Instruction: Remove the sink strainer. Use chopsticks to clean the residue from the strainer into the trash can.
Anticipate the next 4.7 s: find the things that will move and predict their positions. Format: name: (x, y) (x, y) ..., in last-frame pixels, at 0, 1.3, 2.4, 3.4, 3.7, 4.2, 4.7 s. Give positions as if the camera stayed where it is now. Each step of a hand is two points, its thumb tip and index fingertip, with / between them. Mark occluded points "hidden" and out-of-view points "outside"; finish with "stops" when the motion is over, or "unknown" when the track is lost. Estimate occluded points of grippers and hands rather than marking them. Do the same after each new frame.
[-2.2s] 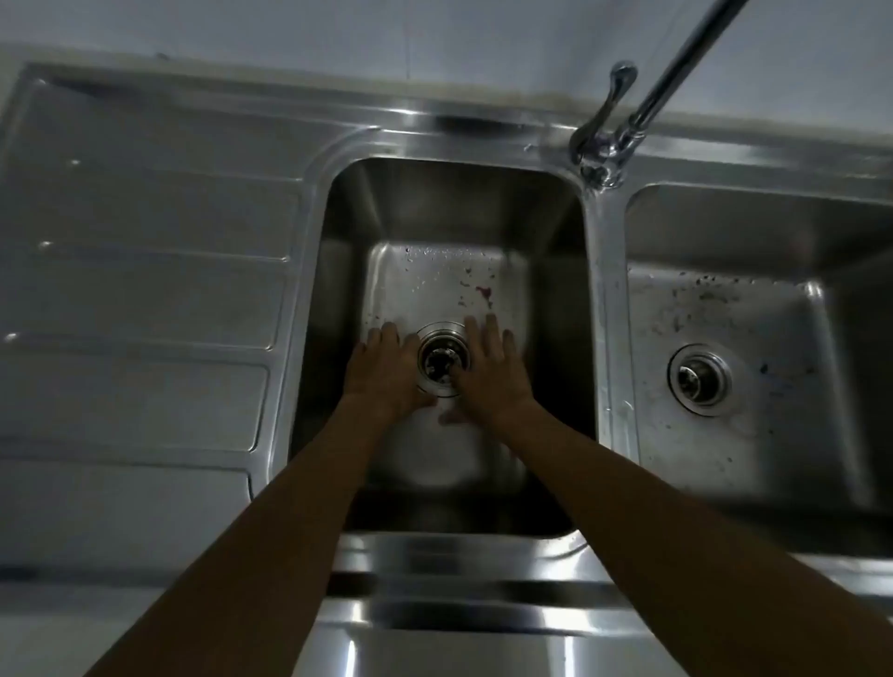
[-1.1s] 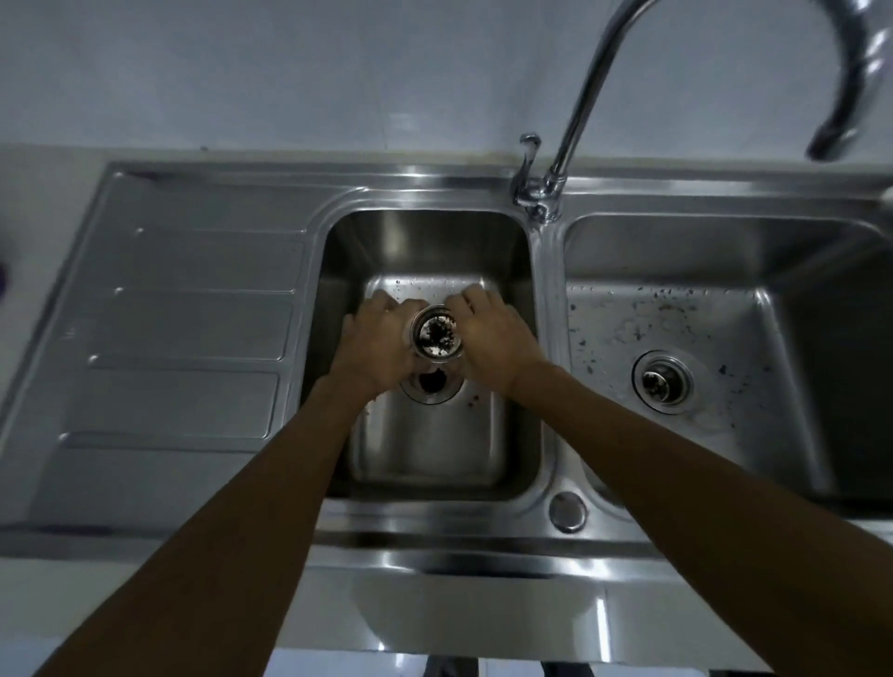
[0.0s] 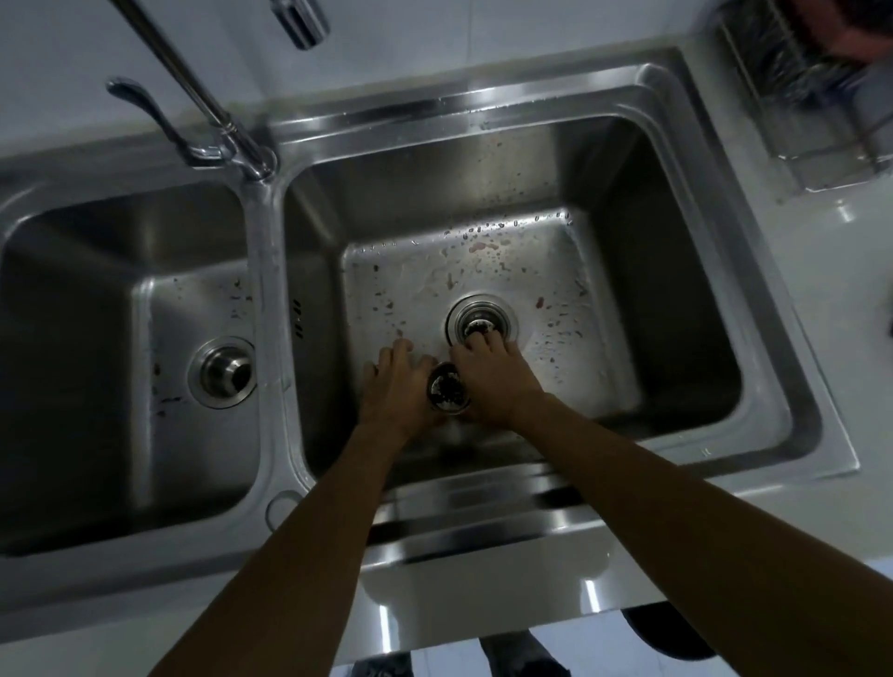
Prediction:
perforated metal sink strainer: (448, 388) hidden (473, 396) (473, 396) (473, 396) (450, 391) (476, 377)
perforated metal sink strainer: (481, 325) (512, 362) (519, 379) stops
red chopstick: hidden (860, 131) (860, 131) outside (789, 163) (513, 364) (568, 421)
left hand: (455, 414)/(433, 365) (517, 372)/(506, 326) (618, 300)/(615, 216) (755, 274)/(753, 165) (617, 320)/(605, 218) (434, 431)/(449, 343) (476, 406)/(470, 345)
right hand: (460, 410)/(459, 353) (519, 389)/(520, 325) (651, 301)/(664, 255) outside (810, 241)/(803, 174) (514, 376)/(514, 348) (624, 422)/(604, 417)

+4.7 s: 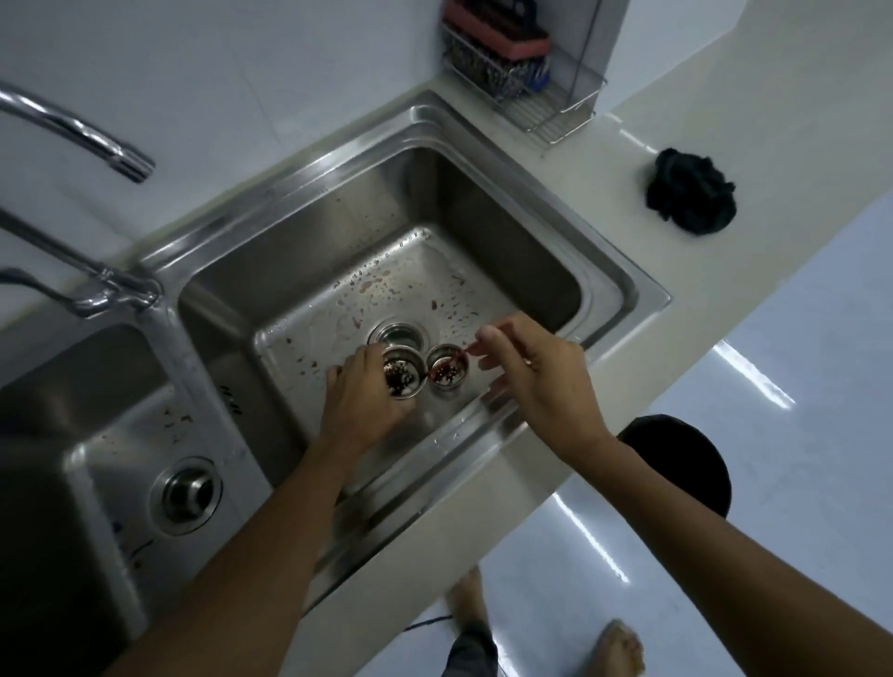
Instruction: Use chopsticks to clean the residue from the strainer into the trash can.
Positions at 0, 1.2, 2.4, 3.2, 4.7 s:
perforated metal sink strainer: (400, 373) (722, 458) (687, 480) (689, 481) (683, 474)
red chopstick: (463, 356) (746, 480) (706, 502) (722, 506) (718, 507)
left hand: (412, 397)/(385, 353) (720, 481)/(724, 439) (684, 499)/(697, 448) (690, 499)/(689, 469) (687, 494)/(678, 457)
right hand: (489, 331)/(482, 338) (756, 483)/(751, 478) (714, 504)/(708, 497) (726, 501)/(718, 497) (732, 508)/(719, 503)

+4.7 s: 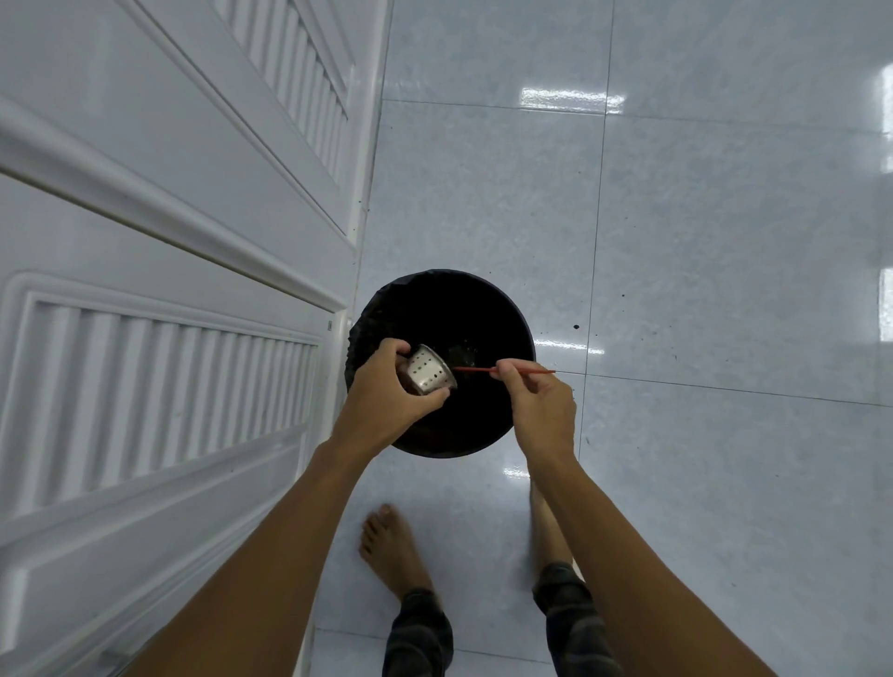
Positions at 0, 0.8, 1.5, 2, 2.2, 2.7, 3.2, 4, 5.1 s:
perforated metal sink strainer: (427, 371) (422, 377) (419, 365) hidden hidden hidden outside hidden hidden
perforated metal sink strainer: hidden hidden hidden hidden outside outside outside hidden (406, 306)
red chopstick: (500, 370) (480, 379) (522, 346) hidden hidden hidden hidden hidden (503, 342)
right hand: (509, 362)/(496, 365) (478, 377)/(472, 367) (530, 341)/(515, 334) unknown

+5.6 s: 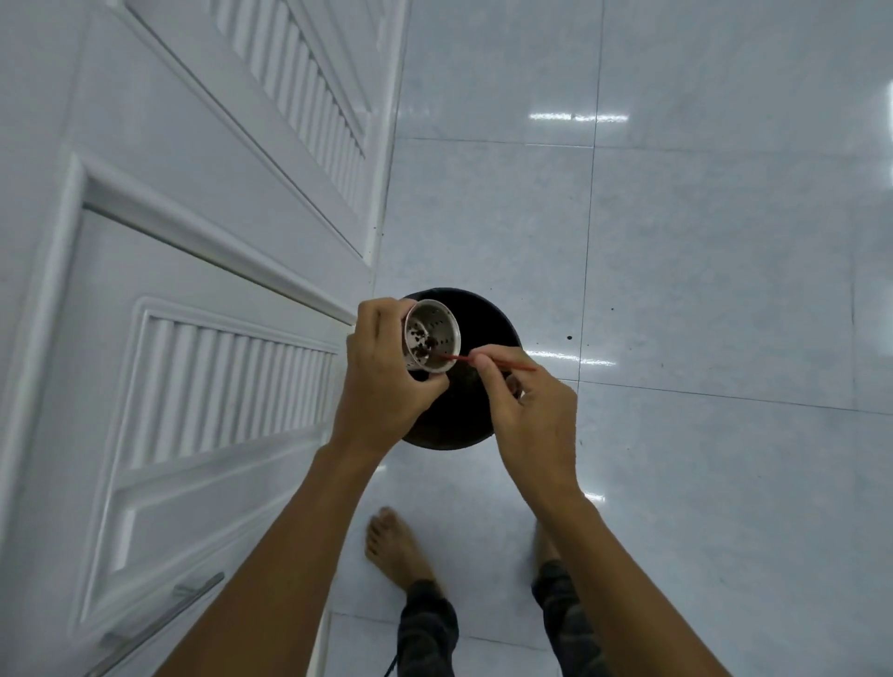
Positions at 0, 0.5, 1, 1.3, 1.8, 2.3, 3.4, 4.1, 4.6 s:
perforated metal sink strainer: (428, 336) (426, 347) (408, 369) (419, 364) (429, 357) (424, 369) hidden outside outside
red chopstick: (481, 360) (476, 365) (470, 372) (481, 368) (484, 357) (483, 371) hidden outside outside
left hand: (443, 372)/(417, 310) (438, 382)/(416, 319) (420, 395)/(392, 345) (432, 389)/(407, 337) (442, 382)/(422, 332) (439, 387)/(411, 345) unknown
right hand: (485, 357)/(475, 350) (467, 362)/(460, 354) (475, 367)/(465, 367) (484, 361)/(473, 364) (480, 353)/(466, 353) (477, 366)/(467, 365) unknown

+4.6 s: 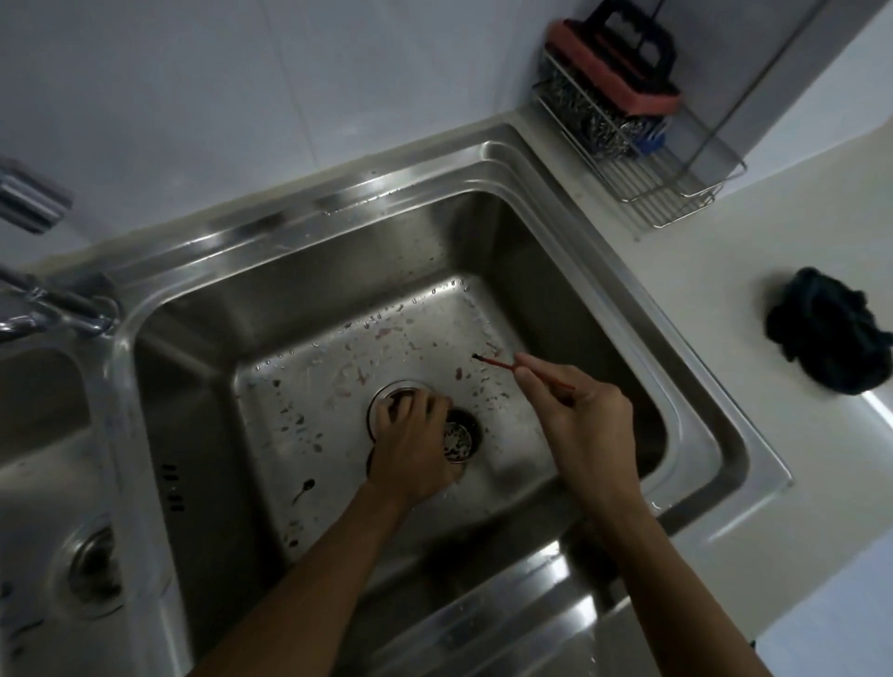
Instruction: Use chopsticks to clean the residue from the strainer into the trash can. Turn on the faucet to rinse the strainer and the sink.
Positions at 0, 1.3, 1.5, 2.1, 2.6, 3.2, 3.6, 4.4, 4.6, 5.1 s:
perforated metal sink strainer: (458, 436) hidden hidden hidden (383, 473) (387, 454) (405, 418) (371, 422) stops
red chopstick: (523, 370) (681, 169) (679, 171) (679, 171) (679, 171) (679, 171) (679, 171) hidden hidden hidden
left hand: (464, 459)/(447, 403) (693, 283)/(611, 190) (686, 285)/(607, 197) (58, 397)/outside outside (164, 376)/(130, 320) (203, 376)/(154, 327) (212, 379)/(162, 344) stops
right hand: (522, 379)/(519, 355) (666, 154)/(677, 138) (643, 198)/(678, 141) (230, 332)/(233, 294) (50, 348)/(86, 311) (389, 471)/(401, 424) (421, 449)/(417, 381) (389, 450)/(398, 385) (391, 448)/(399, 383) (403, 450)/(407, 386)

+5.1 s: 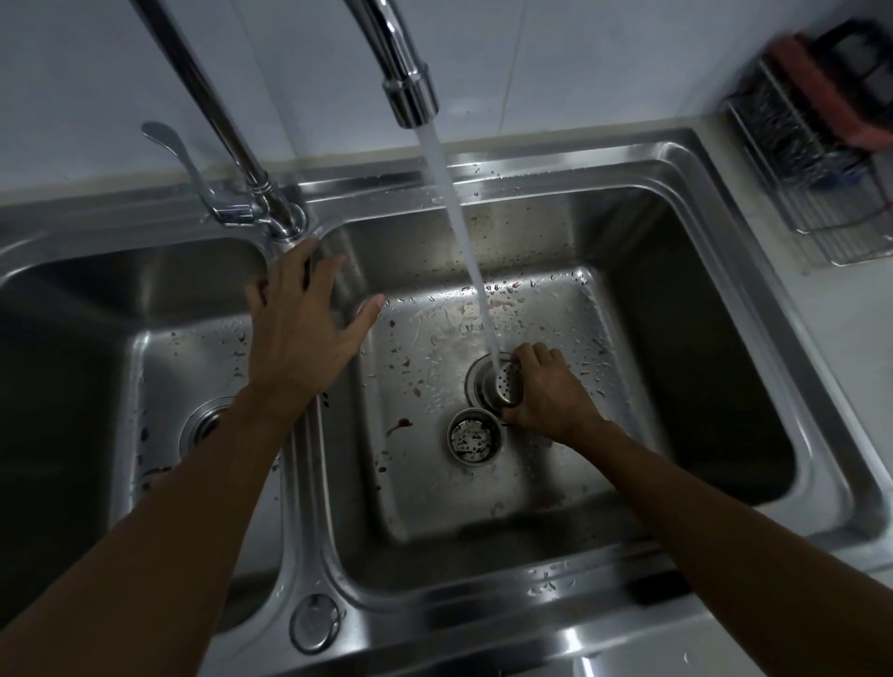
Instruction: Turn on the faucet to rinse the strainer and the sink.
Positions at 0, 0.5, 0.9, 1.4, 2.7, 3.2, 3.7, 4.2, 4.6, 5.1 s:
perforated metal sink strainer: (473, 437) (473, 437) (473, 437) (472, 421) (501, 379) (519, 378) (471, 444) (459, 462) (459, 462) hidden
perforated metal sink strainer: (507, 382) (519, 386) (539, 438) (552, 435) (552, 435) (552, 435) (552, 435) (552, 435) hidden hidden
left hand: (376, 304)/(341, 261) (378, 302)/(341, 261) (376, 305)/(340, 262) (378, 306)/(342, 264) (378, 306)/(342, 263) (379, 307)/(343, 264) (379, 303)/(343, 265) (365, 291)/(319, 247) (223, 159)/(153, 103) (173, 171)/(170, 133)
right hand: (499, 417)/(515, 359) (509, 419)/(527, 373) (543, 488)/(538, 395) (463, 450)/(473, 386) (496, 407)/(512, 353) (501, 412)/(527, 342) (469, 485)/(462, 404) (391, 431)/(416, 353) (275, 221)/(253, 194) (277, 242)/(293, 223)

